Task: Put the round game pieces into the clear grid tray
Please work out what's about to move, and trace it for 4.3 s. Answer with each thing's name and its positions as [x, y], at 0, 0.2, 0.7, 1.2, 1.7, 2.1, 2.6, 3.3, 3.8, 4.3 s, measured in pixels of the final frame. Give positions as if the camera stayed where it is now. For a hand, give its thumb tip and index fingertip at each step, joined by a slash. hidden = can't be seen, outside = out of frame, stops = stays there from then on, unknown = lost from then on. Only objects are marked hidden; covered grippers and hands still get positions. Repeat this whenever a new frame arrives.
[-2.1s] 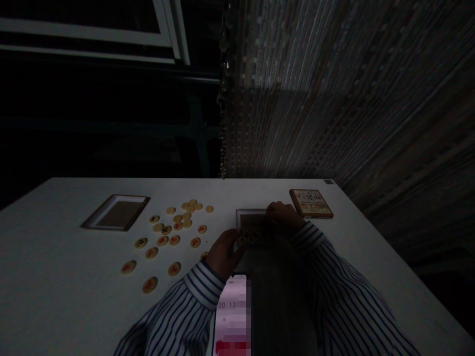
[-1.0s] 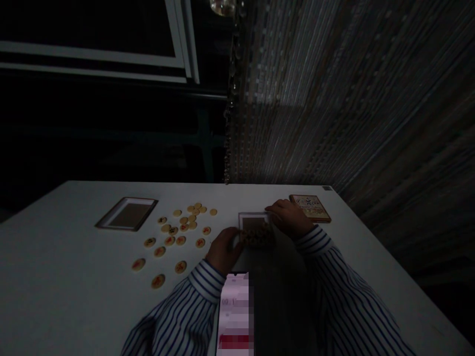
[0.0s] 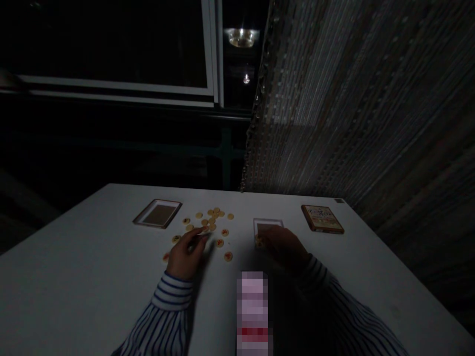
left hand: [206, 239]/[203, 230] [199, 240]/[197, 232] [194, 236]/[193, 231] [185, 228]/[185, 223] [175, 229]/[175, 225] [177, 231]/[175, 227] [171, 232]/[170, 228] [166, 232]/[167, 229] [162, 233]/[164, 228] [176, 241]/[178, 232]
right hand: [264, 241]/[259, 234] [258, 250]/[249, 243] [254, 250]/[247, 242] [254, 252]/[246, 243] [252, 249]/[244, 243] [237, 254]/[233, 249] [229, 260]/[224, 255] [220, 250]/[217, 246] [219, 240]/[215, 235] [199, 239]/[196, 235]

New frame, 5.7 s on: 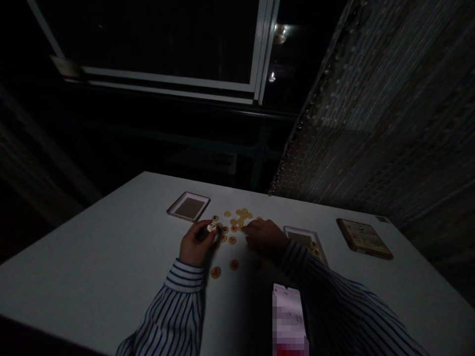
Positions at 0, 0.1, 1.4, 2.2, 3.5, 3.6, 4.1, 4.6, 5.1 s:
round wooden game piece with black character: [212, 227] [213, 228] [265, 240] [289, 236] [291, 237] [290, 238] [292, 237] [308, 228] hidden
left hand: [217, 230]/[212, 222] [218, 230]/[214, 222] [271, 245]/[264, 236] [294, 240]/[287, 233] [288, 237]/[286, 234] [289, 237]/[287, 234] [290, 239]/[288, 235] [293, 248]/[291, 243] [295, 257]/[296, 247]
right hand: [248, 240]/[242, 230] [252, 238]/[246, 229] [295, 238]/[288, 227] [318, 236]/[310, 225] [295, 241]/[288, 233] [293, 242]/[287, 235] [291, 242]/[286, 234] [308, 233]/[302, 226] [310, 240]/[306, 234]

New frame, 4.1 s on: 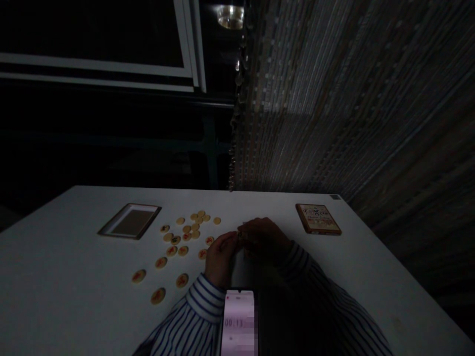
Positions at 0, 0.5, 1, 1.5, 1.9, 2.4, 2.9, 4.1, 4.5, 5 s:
round wooden game piece with black character: [240, 235] [260, 221] hidden hidden hidden hidden hidden hidden hidden hidden
left hand: [239, 238]/[238, 233] [245, 247]/[245, 240] [249, 254]/[250, 243] [248, 257]/[249, 243] [248, 257]/[248, 243] [248, 257]/[249, 244] [248, 257]/[250, 243] [249, 257]/[250, 244] [245, 253]/[247, 243] [240, 253]/[241, 242]
right hand: [241, 241]/[239, 232] [260, 227]/[257, 219] [266, 232]/[264, 226] [263, 233]/[266, 232] [265, 234]/[264, 231] [266, 236]/[267, 237] [266, 238]/[268, 238] [275, 221]/[270, 219] [273, 221]/[269, 217] [266, 222]/[261, 218]

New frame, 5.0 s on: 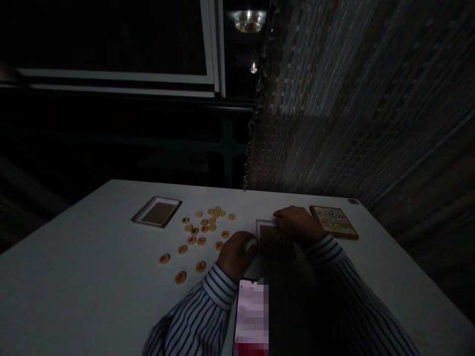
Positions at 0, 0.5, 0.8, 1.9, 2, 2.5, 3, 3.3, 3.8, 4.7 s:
round wooden game piece: [232, 217] [232, 217] [232, 217] [229, 214] [226, 213] [224, 210] [220, 211] [218, 212] [215, 224] [217, 230]
left hand: [254, 247]/[255, 237] [214, 222]/[213, 214] [201, 223]/[198, 217] [209, 231]/[210, 222] [208, 231]/[210, 222] [209, 230]/[210, 222] [208, 230]/[210, 222] [209, 230]/[210, 222] [218, 233]/[215, 223] [218, 233]/[219, 225]
right hand: [280, 220]/[275, 216] [259, 219]/[255, 214] [243, 217]/[241, 212] [228, 216]/[228, 215] [226, 214]/[226, 212] [225, 208]/[222, 206] [219, 212]/[218, 210] [217, 213]/[217, 211] [215, 226]/[215, 221] [232, 225]/[234, 220]

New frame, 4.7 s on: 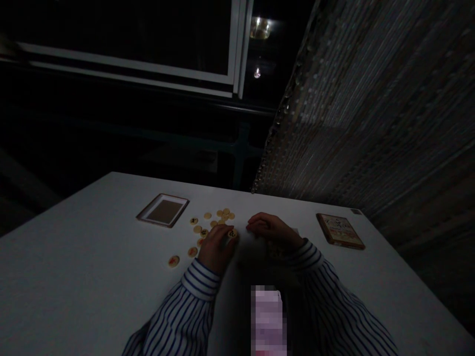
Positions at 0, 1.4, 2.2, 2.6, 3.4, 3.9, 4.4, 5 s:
round wooden game piece: [232, 233] [253, 239] [266, 237] [267, 238] [272, 237] [285, 228] hidden hidden
left hand: [233, 237]/[234, 228] [258, 244]/[253, 234] [268, 240]/[263, 235] [263, 237]/[263, 232] [266, 239]/[268, 235] [271, 255]/[271, 242] [273, 257]/[274, 246] [273, 257]/[274, 246]
right hand: [251, 230]/[251, 225] [286, 227]/[280, 219] [285, 229]/[280, 222] [277, 243]/[269, 236] [272, 242]/[269, 236] [285, 232]/[282, 226] [280, 235]/[281, 234] [281, 238]/[280, 235]

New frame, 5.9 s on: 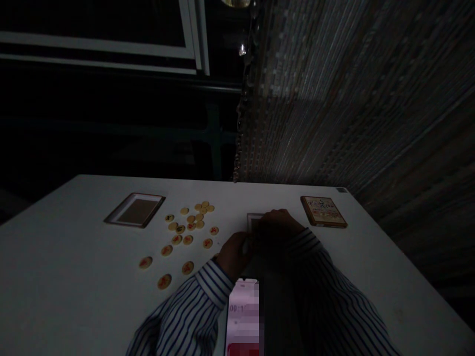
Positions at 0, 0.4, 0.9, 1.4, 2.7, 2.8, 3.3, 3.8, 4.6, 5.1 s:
left hand: [251, 248]/[254, 235] [251, 248]/[254, 236] [252, 247]/[254, 236] [251, 248]/[253, 236] [240, 242]/[239, 228] [228, 238]/[226, 224] [174, 216]/[175, 209] [178, 223]/[181, 215] [178, 217]/[181, 210] [183, 220]/[186, 211]
right hand: [262, 230]/[263, 229] [263, 230]/[264, 229] [261, 230]/[263, 228] [270, 215]/[267, 213] [270, 214]/[264, 210] [267, 214]/[261, 210] [235, 217]/[233, 212] [199, 223]/[201, 218] [199, 228]/[201, 224] [199, 227]/[201, 224]

